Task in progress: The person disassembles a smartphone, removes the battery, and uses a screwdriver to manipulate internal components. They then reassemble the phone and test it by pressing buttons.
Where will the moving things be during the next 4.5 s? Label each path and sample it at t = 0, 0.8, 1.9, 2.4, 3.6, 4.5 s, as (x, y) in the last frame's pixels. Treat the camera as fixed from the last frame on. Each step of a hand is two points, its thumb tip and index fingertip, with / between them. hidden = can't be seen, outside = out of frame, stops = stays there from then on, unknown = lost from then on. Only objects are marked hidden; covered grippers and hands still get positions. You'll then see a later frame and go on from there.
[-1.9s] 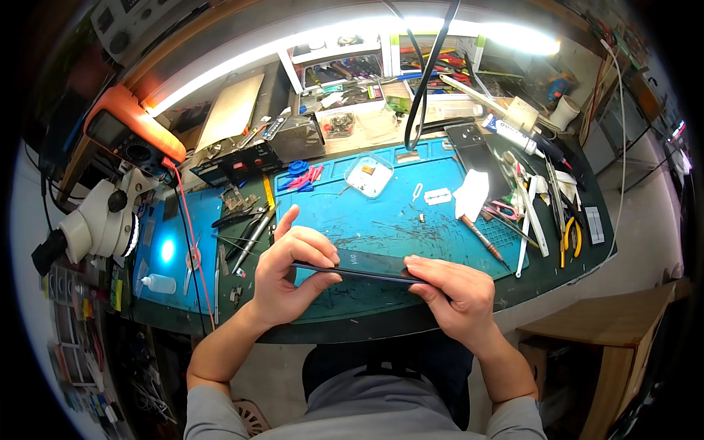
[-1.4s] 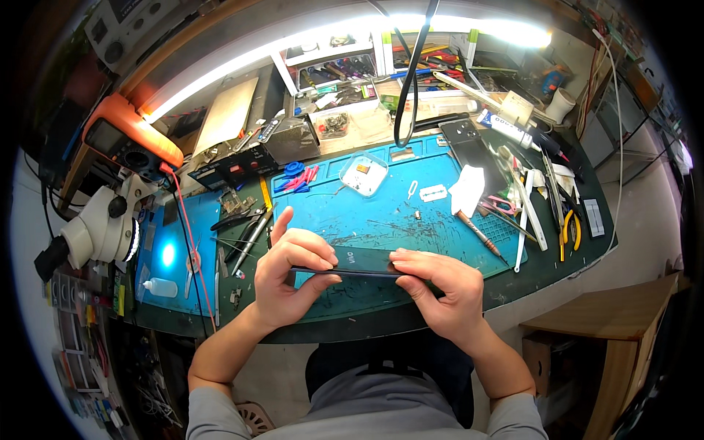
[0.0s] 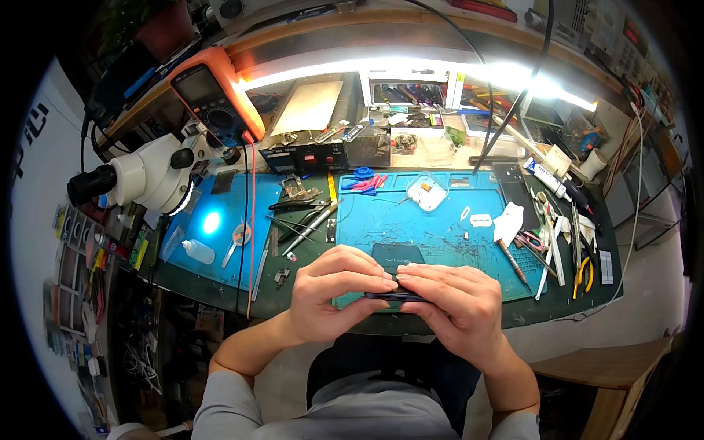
black smartphone: (396, 272) (371, 275) (371, 281) (371, 280) (422, 264) (392, 298)
left hand: (384, 305)/(391, 285) (355, 287)/(355, 268) (373, 296)/(357, 280) (372, 295)/(357, 281) (382, 254)/(388, 249) (375, 331)/(378, 308)
right hand: (401, 307)/(404, 280) (391, 287)/(391, 272) (383, 296)/(389, 285) (382, 295)/(387, 286) (446, 283)/(450, 261) (397, 330)/(410, 308)

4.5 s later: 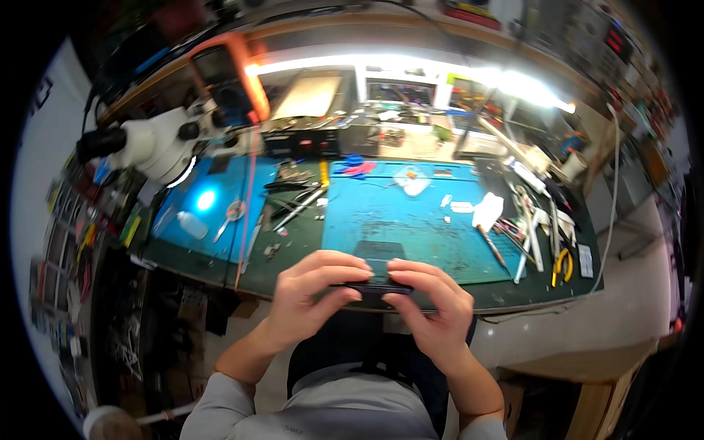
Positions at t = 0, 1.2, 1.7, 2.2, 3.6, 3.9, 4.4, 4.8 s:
black smartphone: (378, 267) (375, 280) (374, 280) (375, 280) (402, 247) stops
precision screwdriver: (493, 249) (493, 249) (493, 249) (493, 249) (493, 249) (493, 249) (485, 236) (453, 180)
left hand: (362, 295)/(365, 273) (376, 333)/(373, 314) (374, 335)/(373, 313) (367, 333)/(365, 316) (359, 230)/(364, 240) (344, 218)/(344, 228) (403, 272)/(411, 229) (412, 275)/(421, 232)
right hand: (383, 296)/(396, 272) (378, 330)/(386, 314) (378, 332)/(391, 310) (380, 334)/(385, 314) (397, 231)/(397, 228) (496, 196)/(494, 193) (493, 248)/(496, 238) (464, 189)/(466, 180)

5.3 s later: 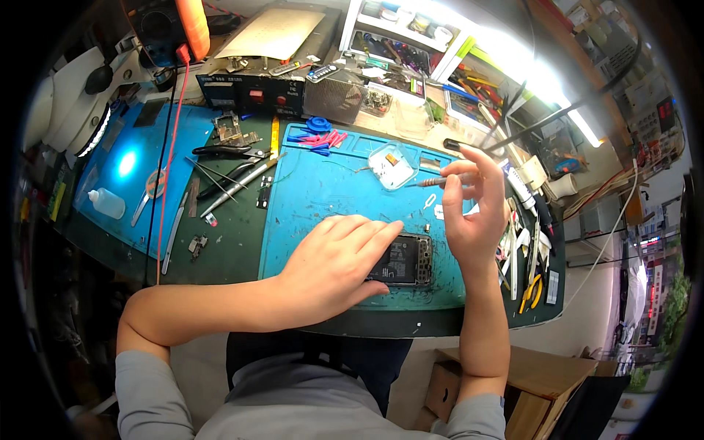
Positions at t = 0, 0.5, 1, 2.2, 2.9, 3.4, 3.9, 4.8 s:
precision screwdriver: (444, 180) (439, 175) (427, 193) (362, 239) (353, 247) (337, 253) (345, 252) (339, 252)
left hand: (373, 286)/(398, 227) (379, 288)/(409, 234) (371, 209)/(377, 189) (321, 257)/(345, 249) (325, 267)/(342, 260) (325, 266)/(336, 260) (320, 231)/(329, 221) (321, 232)/(325, 223)
right hand: (450, 178)/(463, 147) (442, 173)/(449, 147) (442, 191)/(455, 158) (374, 241)/(376, 205) (368, 250)/(366, 220) (360, 266)/(348, 242) (360, 258)/(352, 214) (350, 261)/(346, 212)

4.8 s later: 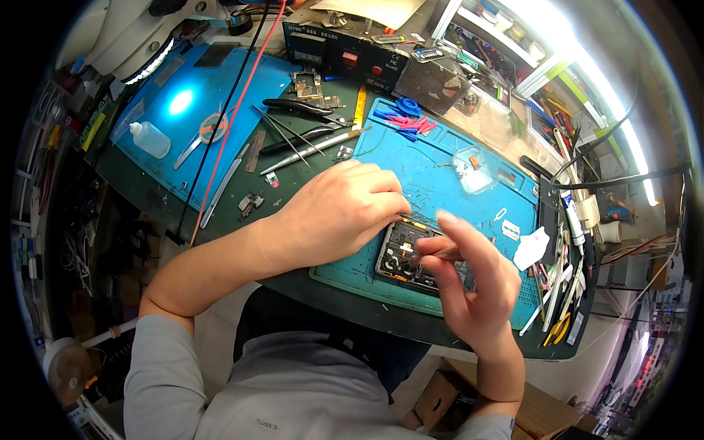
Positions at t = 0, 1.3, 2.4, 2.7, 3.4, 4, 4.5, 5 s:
precision screwdriver: (438, 254) (504, 186) (465, 208) (464, 212) (466, 226) (460, 226) stops
left hand: (390, 220)/(396, 211) (390, 224)/(398, 214) (404, 206)/(401, 197) (406, 212)/(400, 202) (405, 235)/(426, 233) (402, 197)/(402, 188) (408, 196)/(408, 187) (408, 183)/(425, 171)
right hand: (422, 260)/(439, 210) (507, 185)/(524, 175) (468, 216)/(496, 197) (461, 219)/(490, 189) (460, 225)/(477, 188) (465, 223)/(484, 173) (464, 214)/(479, 164) (465, 214)/(480, 164)

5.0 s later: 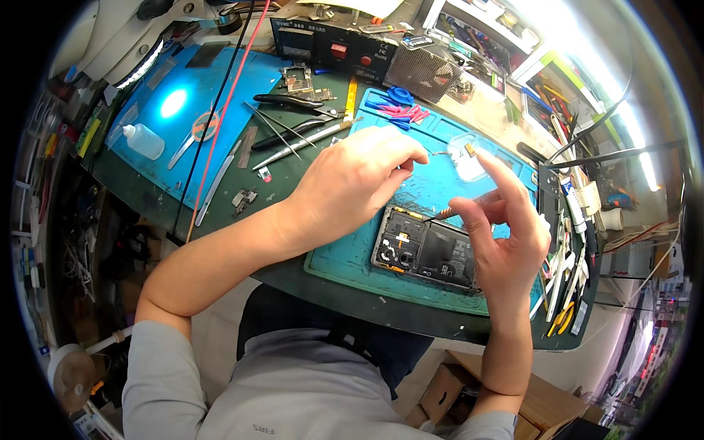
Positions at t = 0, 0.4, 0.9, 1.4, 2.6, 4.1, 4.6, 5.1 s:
precision screwdriver: (453, 212) (455, 208) (492, 198) (488, 189) (419, 213) (427, 194) (427, 190) (490, 183)
left hand: (403, 172)/(419, 160) (408, 183)/(422, 169) (418, 201)/(424, 181) (420, 188)/(422, 161) (369, 222)/(389, 200) (388, 165)/(396, 149) (396, 164)/(398, 145) (401, 160)/(398, 148)
right hand: (462, 202)/(475, 149) (463, 200)/(480, 146) (498, 199)/(529, 157) (508, 193)/(529, 166) (426, 221)/(416, 184) (408, 209)/(417, 141) (414, 201)/(418, 139) (490, 187)/(535, 138)

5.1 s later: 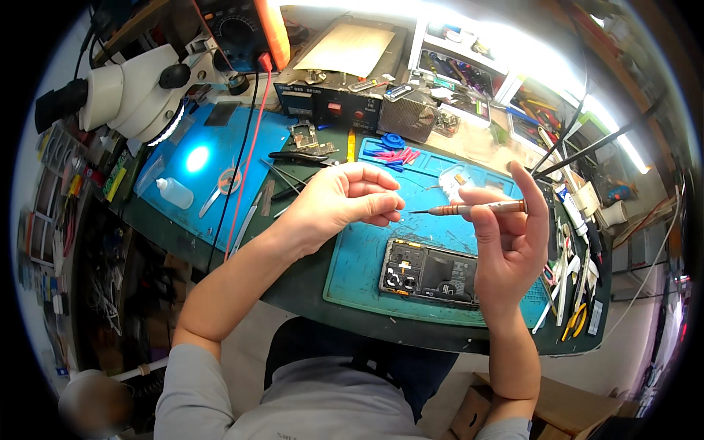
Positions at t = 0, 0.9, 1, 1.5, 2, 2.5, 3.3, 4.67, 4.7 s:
precision screwdriver: (469, 208) (464, 210) (462, 208) (453, 211) (473, 211) (496, 210) (450, 270) (444, 269) (443, 269)
left hand: (395, 199)/(394, 188) (385, 207)/(390, 198) (384, 208)/(388, 197) (379, 204)/(384, 191) (378, 185)/(391, 177) (378, 184)/(386, 172) (405, 205)/(416, 193) stops
right hand: (469, 211)/(503, 160) (459, 213)/(495, 166) (457, 210)/(493, 163) (445, 213)/(476, 172) (465, 209)/(502, 166) (494, 209)/(532, 164) (446, 267)/(454, 231) (444, 273)/(441, 234) (439, 275)/(438, 233)

